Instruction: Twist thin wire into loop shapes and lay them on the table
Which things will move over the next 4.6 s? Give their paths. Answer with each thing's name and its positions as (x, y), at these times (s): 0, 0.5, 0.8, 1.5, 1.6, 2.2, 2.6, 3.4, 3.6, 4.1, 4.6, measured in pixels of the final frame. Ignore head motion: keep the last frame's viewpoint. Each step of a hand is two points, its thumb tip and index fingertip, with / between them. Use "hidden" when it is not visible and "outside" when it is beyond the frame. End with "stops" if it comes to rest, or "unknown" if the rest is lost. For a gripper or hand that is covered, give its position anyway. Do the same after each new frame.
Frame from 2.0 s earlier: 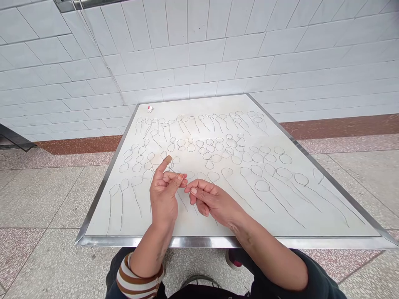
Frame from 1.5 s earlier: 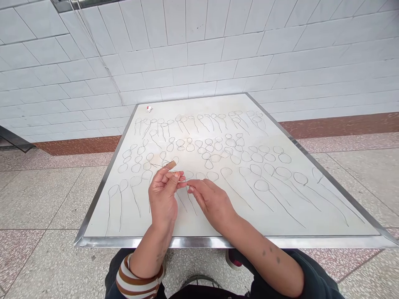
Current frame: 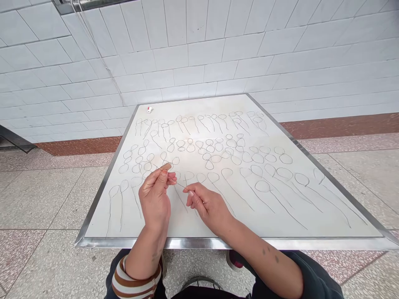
thin wire loop: (180, 184) (185, 185) (185, 187) (209, 190) (209, 191) (208, 186) (211, 188) (219, 185) (209, 187) (201, 186) (198, 184)
left hand: (166, 171)/(169, 171) (175, 173)/(178, 170) (177, 173)/(179, 168) (209, 198)/(214, 204) (211, 199)/(215, 206) (207, 189)/(213, 194) (211, 193)/(217, 196) (217, 202)/(223, 200) (200, 183)/(201, 172) (204, 186)/(198, 170) (198, 184)/(187, 167)
right hand: (192, 195)/(184, 194) (189, 192)/(189, 188) (192, 193)/(189, 197) (210, 191)/(202, 176) (210, 193)/(205, 183) (206, 178)/(214, 169) (208, 177)/(214, 169) (219, 167)/(226, 159) (212, 175)/(218, 165) (204, 178)/(205, 168) (215, 167)/(197, 163)

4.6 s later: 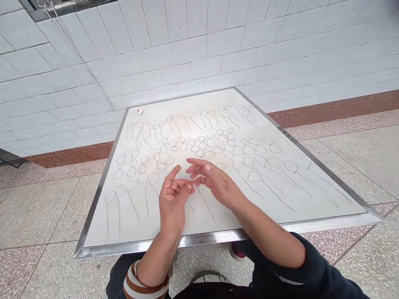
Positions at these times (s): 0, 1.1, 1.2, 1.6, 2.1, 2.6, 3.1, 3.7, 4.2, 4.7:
thin wire loop: (190, 183) (198, 196) (198, 196) (183, 182) (174, 183) (151, 188) (168, 191) (188, 170) (239, 172) (237, 174)
left hand: (190, 183)/(179, 167) (196, 188)/(188, 170) (196, 188)/(187, 170) (179, 179)/(167, 164) (173, 177)/(159, 164) (136, 177)/(117, 165) (165, 183)/(152, 167) (163, 176)/(158, 166) (158, 175)/(153, 165) (154, 173)/(149, 165)
right hand: (204, 164)/(187, 162) (192, 175)/(181, 174) (192, 175)/(180, 174) (187, 178)/(185, 177) (177, 188)/(175, 193) (174, 206)/(172, 214) (173, 200)/(173, 202) (201, 185)/(200, 186) (253, 184)/(253, 189) (248, 182)/(251, 187)

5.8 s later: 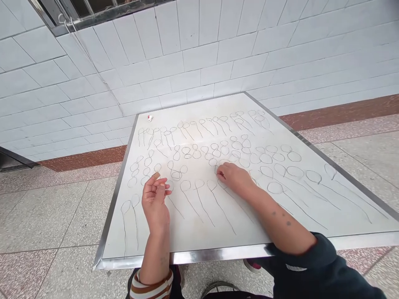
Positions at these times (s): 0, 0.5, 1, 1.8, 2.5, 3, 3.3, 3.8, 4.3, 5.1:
thin wire loop: (217, 170) (196, 184) (196, 191) (204, 177) (203, 182) (198, 187) (187, 193) (182, 190) (180, 192) (195, 190)
left hand: (164, 182)/(159, 175) (190, 187)/(179, 174) (187, 189)/(176, 176) (202, 179)/(192, 165) (196, 178)/(192, 169) (185, 179)/(176, 169) (175, 178)/(164, 169) (166, 178)/(153, 171) (157, 179)/(143, 171) (193, 182)/(176, 168)
right hand: (222, 173)/(221, 177) (206, 190)/(199, 192) (203, 192)/(197, 191) (210, 179)/(206, 174) (211, 185)/(200, 174) (210, 185)/(207, 181) (198, 194)/(201, 191) (200, 195)/(196, 199) (206, 192)/(201, 193) (202, 194)/(194, 197)

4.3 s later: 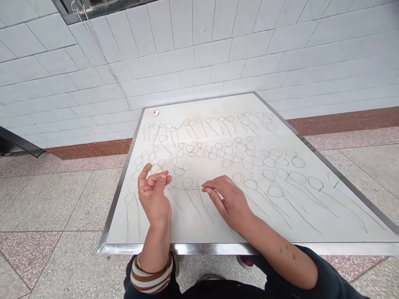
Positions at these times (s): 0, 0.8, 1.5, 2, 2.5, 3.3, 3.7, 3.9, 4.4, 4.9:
thin wire loop: (183, 188) (197, 187) (198, 185) (199, 187) (186, 183) (183, 185) (190, 191) (197, 191) (199, 177) (204, 181)
left hand: (162, 174)/(149, 166) (196, 179)/(180, 165) (197, 180)/(181, 165) (194, 181)/(179, 165) (174, 177)/(158, 163) (168, 178)/(151, 164) (179, 178)/(166, 160) (195, 183)/(183, 162) (191, 177)/(183, 164) (206, 183)/(194, 167)
right hand: (207, 190)/(203, 190) (204, 191)/(195, 193) (203, 191)/(197, 189) (207, 190)/(197, 190) (209, 190)/(205, 196) (207, 194)/(197, 194) (207, 190)/(200, 191) (200, 200)/(197, 203) (209, 186)/(204, 188) (210, 182)/(206, 181)

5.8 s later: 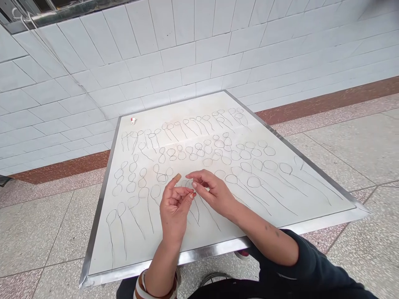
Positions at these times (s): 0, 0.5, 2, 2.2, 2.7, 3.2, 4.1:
thin wire loop: (193, 192) (201, 200) (206, 210) (198, 198) (196, 189) (198, 192) (169, 197)
left hand: (193, 193)/(180, 176) (200, 197)/(187, 177) (206, 200)/(197, 182) (195, 194)/(184, 179) (189, 192)/(179, 178) (196, 194)/(184, 177) (160, 188)/(144, 174)
right hand: (194, 184)/(187, 180) (197, 188)/(194, 191) (205, 197)/(208, 208) (203, 185)/(196, 186) (196, 183)/(193, 181) (196, 184)/(192, 187) (180, 206)/(177, 211)

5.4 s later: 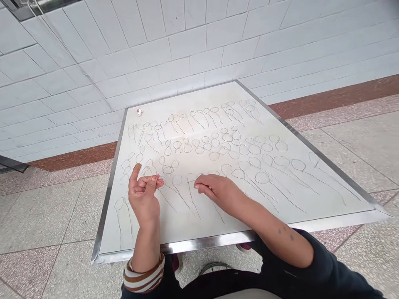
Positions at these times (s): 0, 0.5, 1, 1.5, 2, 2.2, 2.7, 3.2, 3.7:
thin wire loop: (171, 188) (188, 184) (229, 175) (230, 177) hidden hidden hidden hidden hidden
thin wire loop: hidden hidden hidden hidden hidden hidden (181, 162) (186, 176) (184, 175)
left hand: (154, 177)/(138, 165) (178, 176)/(163, 163) (167, 175)/(161, 164) (144, 175)/(139, 165) (122, 183)/(108, 175) (122, 183)/(113, 174) (128, 183)/(124, 173) (182, 180)/(172, 166) (177, 177)/(171, 165)
right hand: (196, 186)/(196, 191) (193, 191)/(194, 194) (240, 187)/(240, 191) (240, 185)/(239, 189) (195, 173)/(193, 177) (177, 164)/(173, 166) (188, 161)/(187, 164) (193, 178)/(195, 178) (189, 179)/(191, 179)

